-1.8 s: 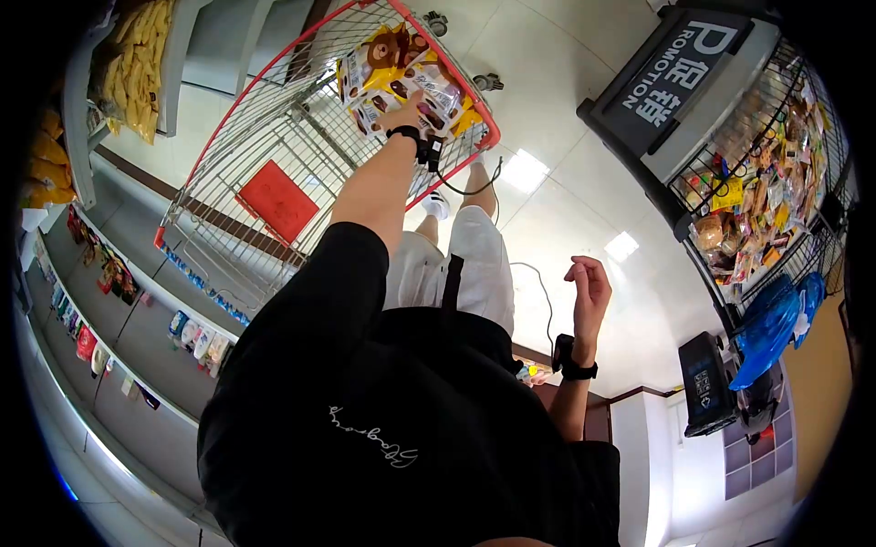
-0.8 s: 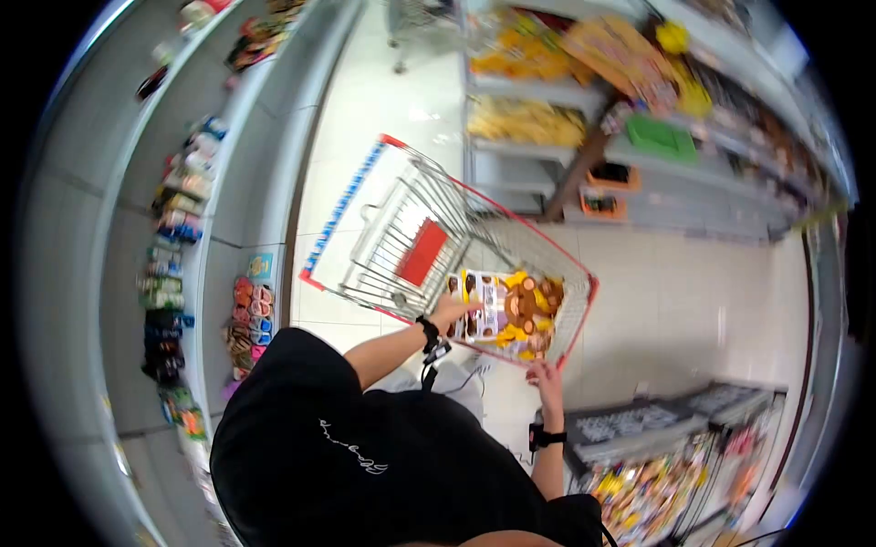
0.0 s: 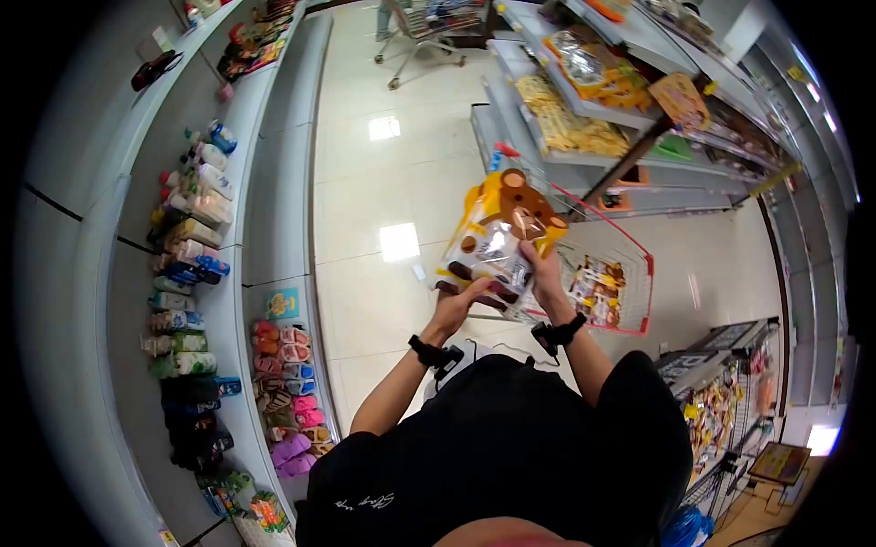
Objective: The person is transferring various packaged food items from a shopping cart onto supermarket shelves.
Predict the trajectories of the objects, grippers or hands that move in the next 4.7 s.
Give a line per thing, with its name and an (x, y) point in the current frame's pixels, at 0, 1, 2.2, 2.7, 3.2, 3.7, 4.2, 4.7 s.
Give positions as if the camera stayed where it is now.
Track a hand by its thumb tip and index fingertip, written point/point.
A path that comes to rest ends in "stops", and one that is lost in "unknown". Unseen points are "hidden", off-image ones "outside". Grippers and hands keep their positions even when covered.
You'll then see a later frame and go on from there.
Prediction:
yellow bear noodle pack: (490, 226) (440, 88) (515, 58) (545, 76) (551, 71) hidden hidden hidden
yellow bear noodle pack: (504, 243) (439, 67) (483, 32) (487, 44) (485, 46) (488, 30) (502, 31) (516, 35)
left hand: (484, 278)/(484, 263) (430, 96)/(440, 95) (511, 56)/(511, 58) (548, 76)/(545, 76) (549, 76)/(551, 81) (515, 52)/(516, 60) (473, 50)/(475, 52) (464, 44)/(466, 45)
right hand: (525, 238)/(530, 226) (467, 114)/(476, 116) (492, 80)/(503, 89) (493, 74)/(502, 86) (488, 71)/(499, 83) (502, 69)/(513, 75) (514, 51)/(518, 54) (529, 55)/(537, 52)

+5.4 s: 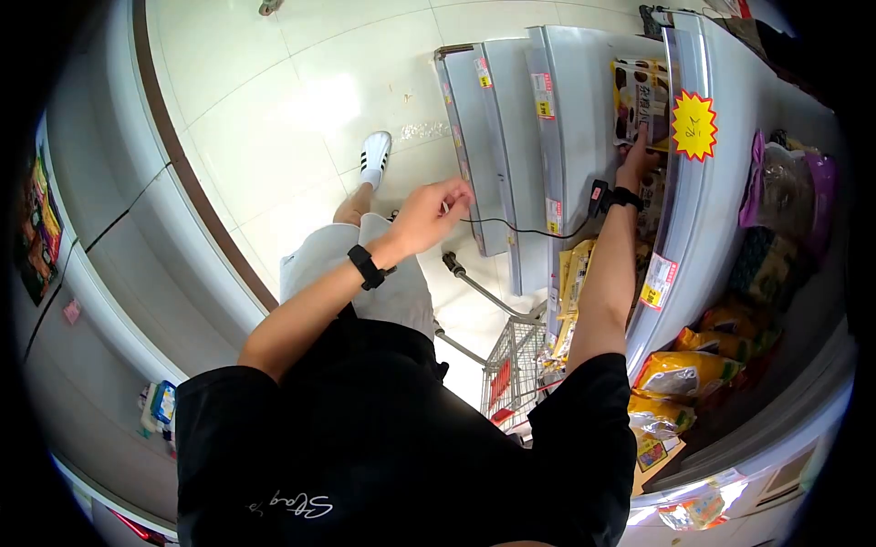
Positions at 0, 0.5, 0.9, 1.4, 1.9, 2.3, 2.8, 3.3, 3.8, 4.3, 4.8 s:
red-trimmed wire shopping cart: (520, 376) (520, 376) (520, 376) (520, 376) (528, 411) (532, 393) (533, 376) stops
yellow bear noodle pack: (645, 104) (661, 134) hidden hidden hidden hidden hidden hidden hidden hidden hidden
left hand: (462, 200)/(468, 203) (528, 229)/(538, 229) (552, 364)/(546, 365) (449, 470)/(446, 468) (458, 460)/(477, 466) (454, 463)/(464, 460) (474, 482)/(475, 476) (525, 444)/(528, 441) (558, 409)/(554, 407) (570, 380)/(565, 378) (560, 338)/(553, 329)
right hand: (642, 123)/(645, 138) (602, 229)/(595, 221) (542, 410)/(527, 420) (407, 497)/(392, 500) (399, 496)/(389, 497) (409, 497)/(402, 498) (446, 502)/(439, 503) (504, 484)/(499, 485) (554, 455)/(550, 457) (586, 432)/(582, 435) (581, 432)/(579, 437)

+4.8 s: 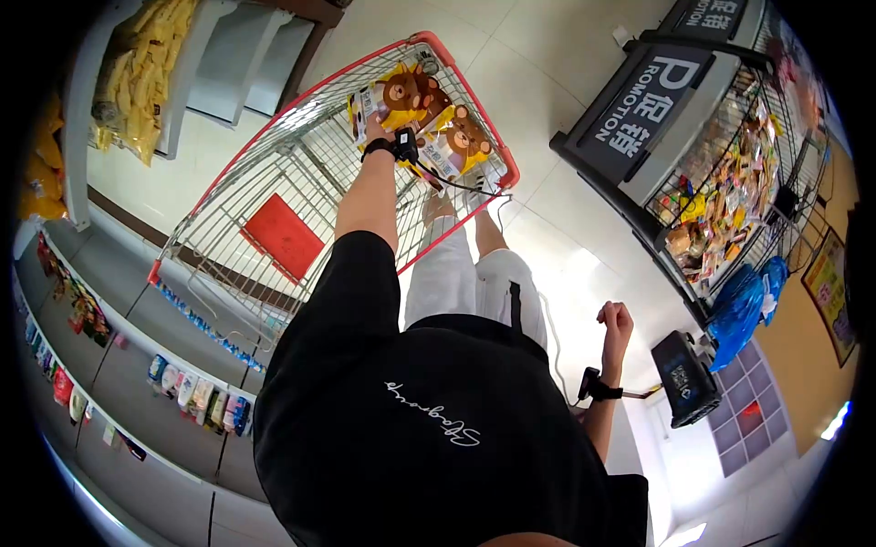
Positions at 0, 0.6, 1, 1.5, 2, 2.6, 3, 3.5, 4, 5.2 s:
yellow bear noodle pack: (418, 107) (410, 114) hidden hidden hidden hidden hidden (186, 398) (142, 348) (79, 124)
yellow bear noodle pack: (387, 104) (376, 135) (352, 190) (398, 370) (358, 461) (310, 461) (245, 449) (191, 407) (144, 367) (95, 292)
left hand: (389, 113)/(379, 112) (365, 142)/(374, 143) (352, 197)/(358, 195) (383, 345)/(391, 331) (367, 462)/(363, 450) (317, 447)/(312, 438) (264, 447)/(258, 439) (202, 408)/(200, 397) (146, 365)/(149, 357) (69, 131)/(72, 123)
right hand: (609, 303)/(607, 319) (604, 306)/(601, 323) (592, 299)/(596, 309) (454, 402)/(467, 353) (381, 452)/(367, 435) (317, 475)/(305, 460) (261, 454)/(255, 442) (197, 411)/(187, 394) (150, 374)/(149, 367) (99, 306)/(101, 305)

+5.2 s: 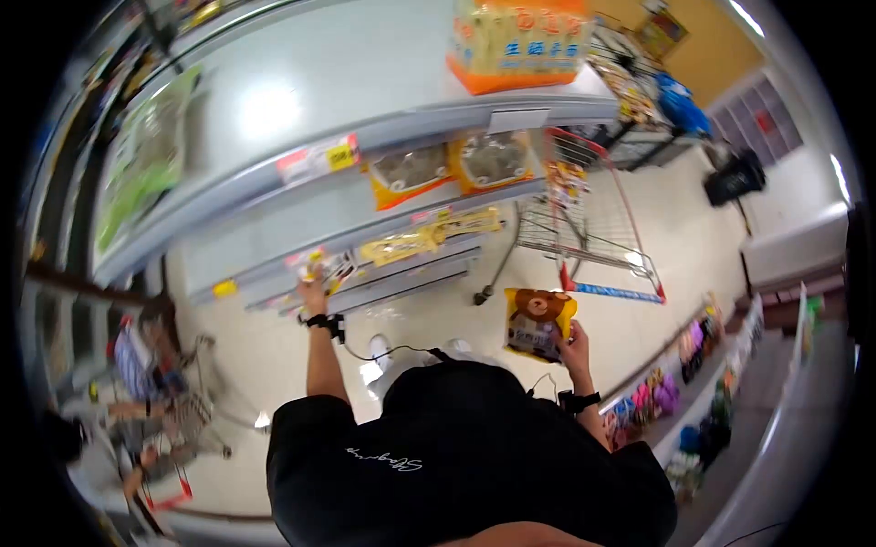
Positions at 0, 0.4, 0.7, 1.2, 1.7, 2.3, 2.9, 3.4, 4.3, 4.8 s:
yellow bear noodle pack: (539, 324) (523, 379) (512, 379) (494, 332) (358, 276) hidden hidden hidden hidden hidden
left hand: (322, 271)/(316, 269) (321, 250)/(320, 252) (326, 249)/(324, 251) (338, 254)/(336, 253) (351, 289)/(349, 269) (310, 236)/(308, 239) (325, 241)/(323, 244) (337, 258)/(333, 260) (632, 319)/(640, 305) (679, 298)/(678, 289)
right hand: (553, 334)/(558, 324) (531, 396)/(542, 387) (520, 392)/(531, 384) (504, 346)/(515, 337) (374, 270)/(375, 261) (445, 311)/(445, 309) (473, 326)/(472, 324) (489, 322)/(487, 319) (644, 390)/(642, 389) (681, 396)/(679, 394)

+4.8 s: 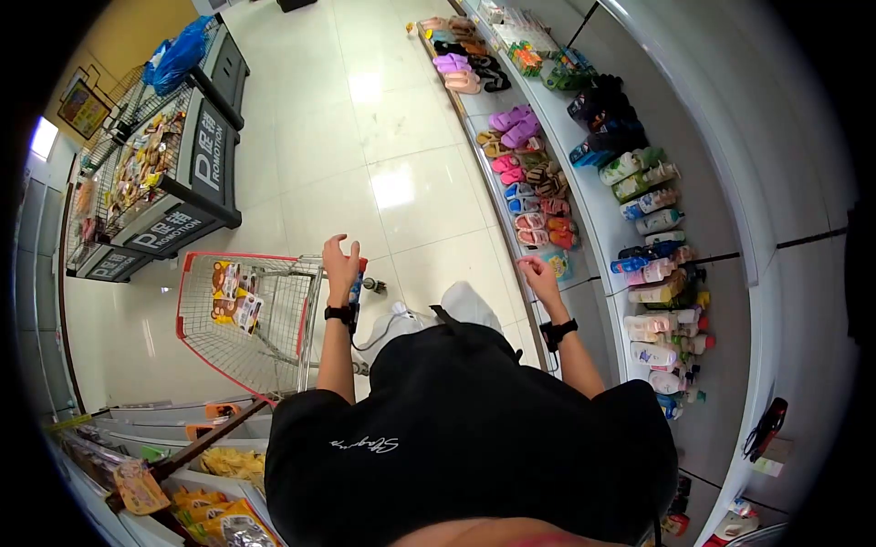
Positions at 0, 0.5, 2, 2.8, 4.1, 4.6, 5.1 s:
red-trimmed wire shopping cart: (260, 317) (258, 336) stops
yellow bear noodle pack: (235, 280) (235, 280) (235, 280) (232, 284) (219, 322) (219, 290) (275, 260)
yellow bear noodle pack: hidden hidden (220, 313) (216, 316) (198, 338) (209, 296) (295, 266)
yellow bear noodle pack: hidden hidden hidden (233, 322) (224, 346) (242, 307) (318, 287)
left hand: (355, 244)/(343, 237) (301, 182)/(302, 181) (234, 311)/(245, 316) (235, 316)/(241, 317) (219, 323)/(225, 326) (229, 270)/(236, 285) (327, 251)/(319, 265)
right hand: (519, 263)/(515, 264) (474, 143)/(471, 146) (159, 253)/(161, 256) (168, 246)/(169, 248) (177, 273)/(178, 279) (209, 282)/(212, 298) (268, 263)/(270, 279)

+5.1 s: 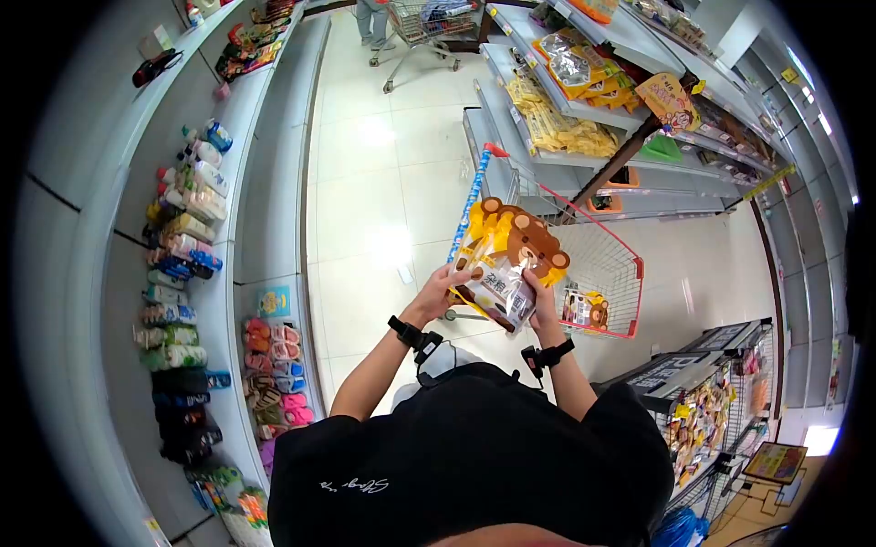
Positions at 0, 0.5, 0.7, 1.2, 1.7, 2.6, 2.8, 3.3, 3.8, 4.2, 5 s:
yellow bear noodle pack: (517, 273) (372, 129) (368, 97) (387, 66) (435, 73) (531, 91) (529, 86) (521, 73) (513, 59) (513, 59) hidden
yellow bear noodle pack: (490, 249) (360, 141) (359, 109) (369, 60) (376, 36) (397, 33) (401, 30) (404, 25) (411, 18) (421, 15) (508, 59)
yellow bear noodle pack: (475, 243) (347, 153) (344, 121) (363, 70) hidden hidden hidden hidden (409, 34) (411, 20) (400, 18)
left hand: (462, 267)/(473, 265) (358, 171)/(366, 180) (353, 138)/(362, 144) (367, 83)/(369, 84) (367, 53)/(368, 55) (384, 37)/(377, 45) (388, 35)/(382, 41) (391, 33)/(387, 37) (399, 31)/(397, 34) (410, 23)/(411, 26) (398, 18)/(397, 23)
right hand: (525, 272)/(525, 263) (403, 160)/(408, 160) (400, 125)/(406, 127) (409, 81)/(413, 82) (448, 81)/(450, 84) (535, 76)/(534, 80) (536, 77)/(537, 82) (534, 78)/(540, 84) (492, 51)/(495, 52) (425, 25)/(430, 28) (514, 68)/(518, 67)

